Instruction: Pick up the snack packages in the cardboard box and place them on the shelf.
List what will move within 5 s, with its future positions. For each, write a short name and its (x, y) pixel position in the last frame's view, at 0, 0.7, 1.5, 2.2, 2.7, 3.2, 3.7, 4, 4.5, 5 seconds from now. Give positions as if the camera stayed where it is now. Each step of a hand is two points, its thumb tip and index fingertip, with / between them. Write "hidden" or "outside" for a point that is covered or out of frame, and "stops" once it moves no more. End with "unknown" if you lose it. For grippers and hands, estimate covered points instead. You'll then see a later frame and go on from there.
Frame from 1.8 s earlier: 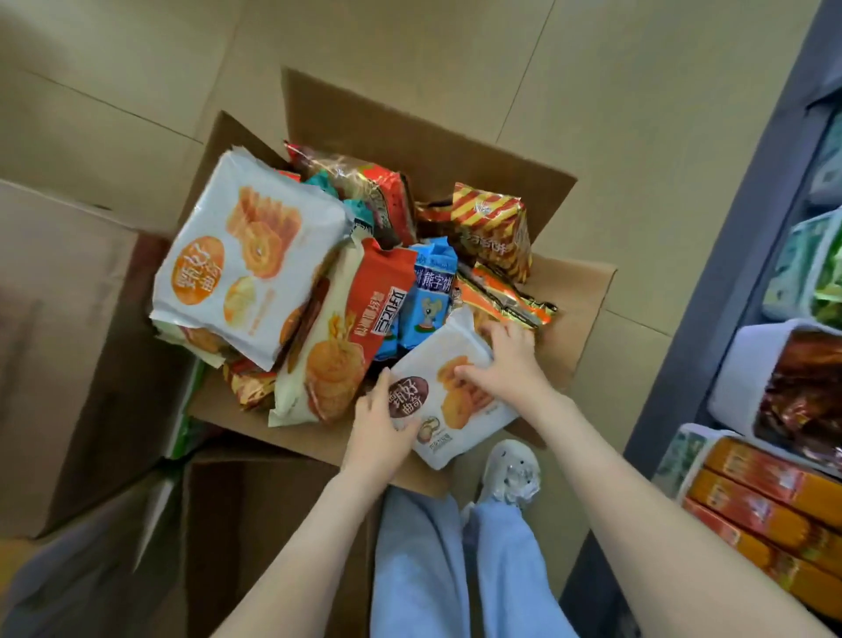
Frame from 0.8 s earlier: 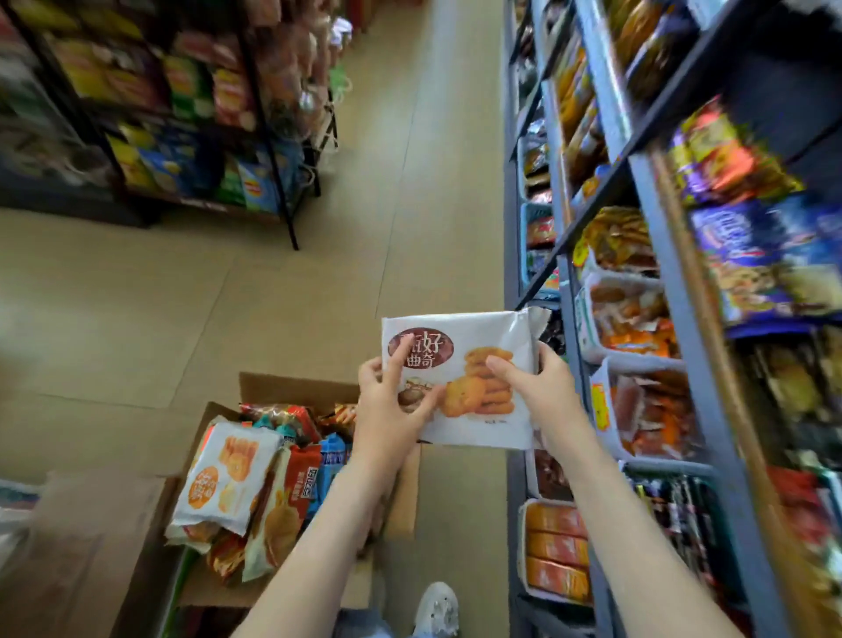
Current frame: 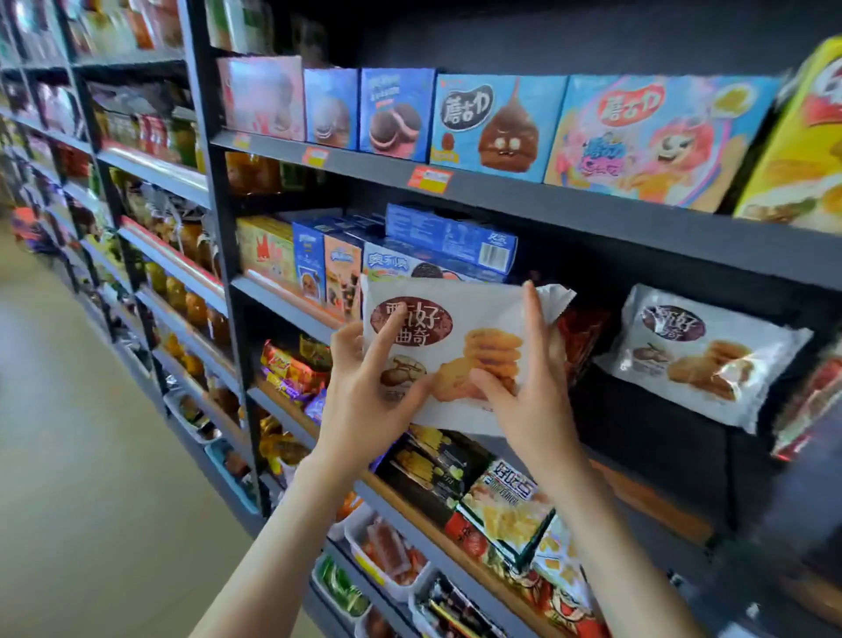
white cookie pack with brown label: (454, 355) (687, 345) (685, 368) (692, 359) (723, 324) stops
left hand: (430, 377)/(401, 307) (627, 379)/(649, 302) (640, 381)/(661, 318) (630, 371)/(659, 327) (421, 470)/(425, 439) outside outside outside outside outside
right hand: (477, 368)/(528, 281) (707, 358)/(784, 329) (653, 398)/(730, 343) (654, 391)/(703, 339) (462, 448)/(457, 424) outside outside outside outside outside

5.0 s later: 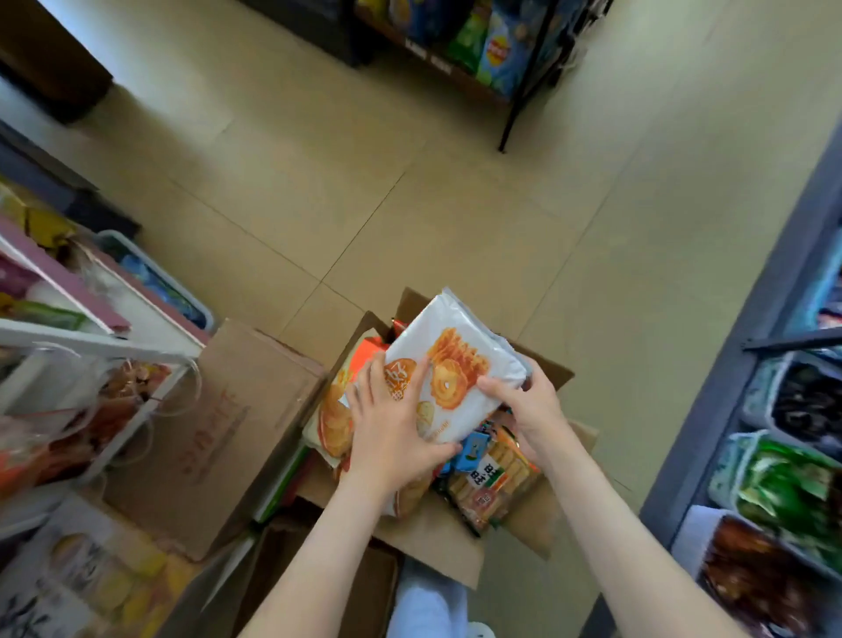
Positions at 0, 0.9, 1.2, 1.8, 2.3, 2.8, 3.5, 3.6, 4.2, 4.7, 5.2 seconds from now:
red and cream biscuit pack: (410, 493) (410, 493) (410, 493) (410, 493) (410, 493) (410, 493) (410, 493) (410, 493) (410, 493) (410, 493) (433, 455)

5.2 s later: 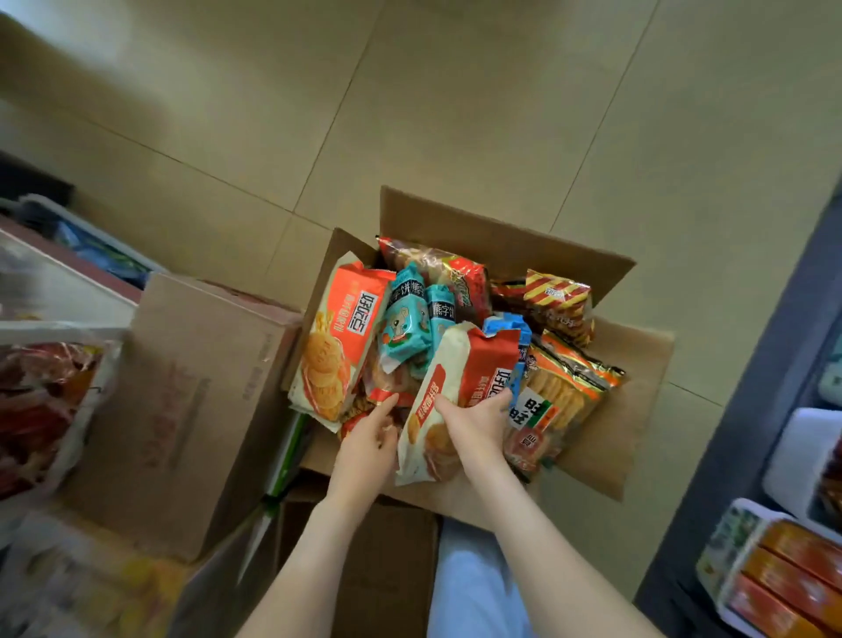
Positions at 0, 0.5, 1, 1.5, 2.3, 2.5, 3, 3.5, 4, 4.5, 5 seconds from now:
red and cream biscuit pack: (454, 401) outside hidden hidden hidden hidden hidden hidden hidden hidden hidden
left hand: (391, 424)/(396, 390) outside unknown
right hand: (435, 394)/(497, 386) outside unknown

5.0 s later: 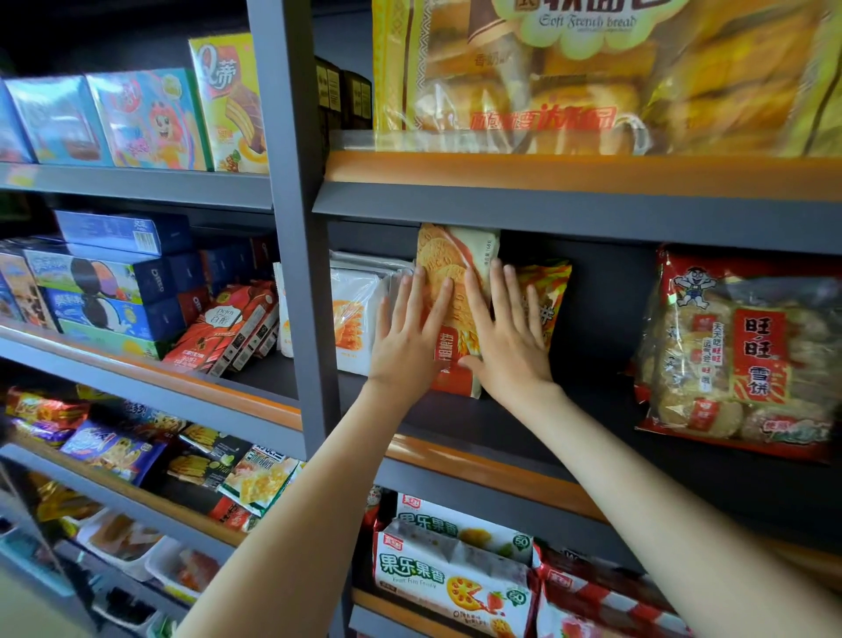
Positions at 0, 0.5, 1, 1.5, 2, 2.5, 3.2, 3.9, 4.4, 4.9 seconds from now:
red and cream biscuit pack: (455, 310) outside stops
orange-red and cream biscuit pack: outside outside outside outside outside outside outside outside (91, 603) (443, 521)
left hand: (440, 359)/(440, 281) (418, 379)/(419, 311) outside outside unknown
right hand: (459, 359)/(476, 267) (434, 384)/(439, 319) outside/(58, 618) outside outside outside outside outside outside/(159, 442) (416, 448)/(405, 411)

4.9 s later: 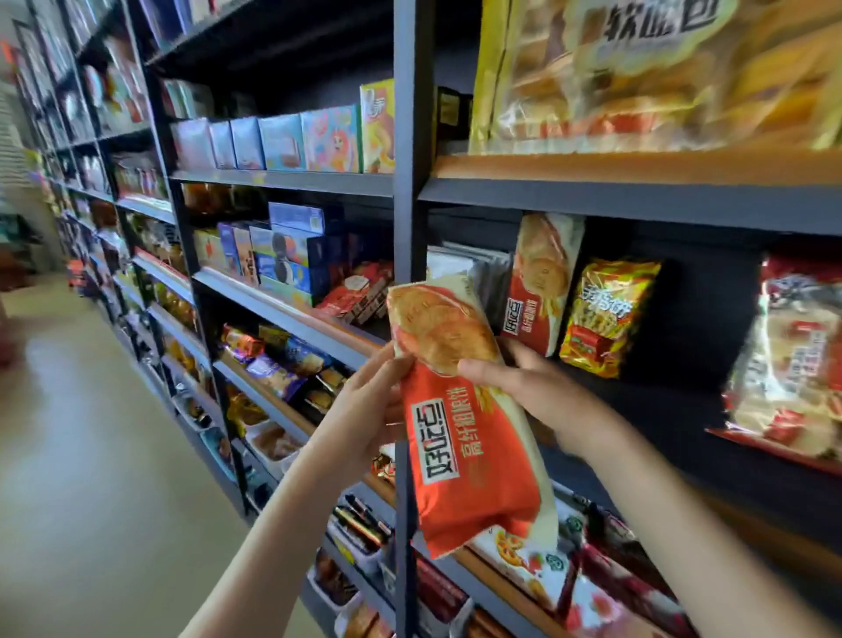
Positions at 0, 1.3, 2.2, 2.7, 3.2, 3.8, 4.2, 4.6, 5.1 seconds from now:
red and cream biscuit pack: outside outside outside outside outside outside outside outside (224, 586)
orange-red and cream biscuit pack: (463, 410) (522, 299) (516, 289) (516, 278) stops
left hand: (413, 359)/(429, 355) (508, 324)/(518, 270) (491, 318)/(510, 258) (471, 355)/(474, 334) (259, 636)/(268, 624) outside outside outside (214, 612)/(177, 602)
right hand: (455, 363)/(458, 345) (517, 338)/(568, 288) (534, 332)/(569, 303) (484, 362)/(485, 340) (330, 602)/(325, 594) outside outside outside (227, 613)/(224, 536)

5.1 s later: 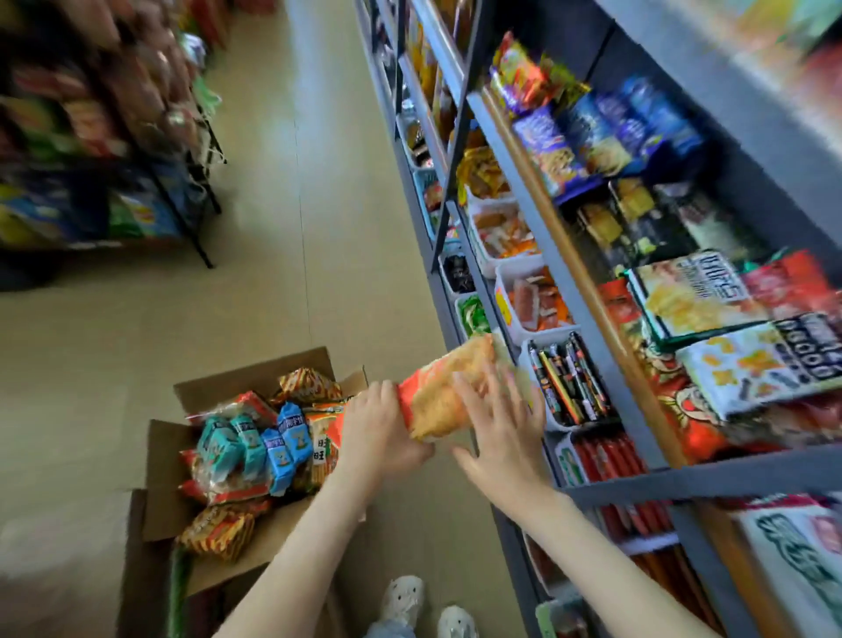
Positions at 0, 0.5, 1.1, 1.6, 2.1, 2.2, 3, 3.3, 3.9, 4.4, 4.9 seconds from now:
red and cream biscuit pack: (434, 399) outside hidden hidden hidden hidden hidden hidden hidden hidden hidden
left hand: (431, 443)/(396, 402) outside/(742, 249) unknown
right hand: (443, 455)/(460, 373) (808, 382)/outside unknown

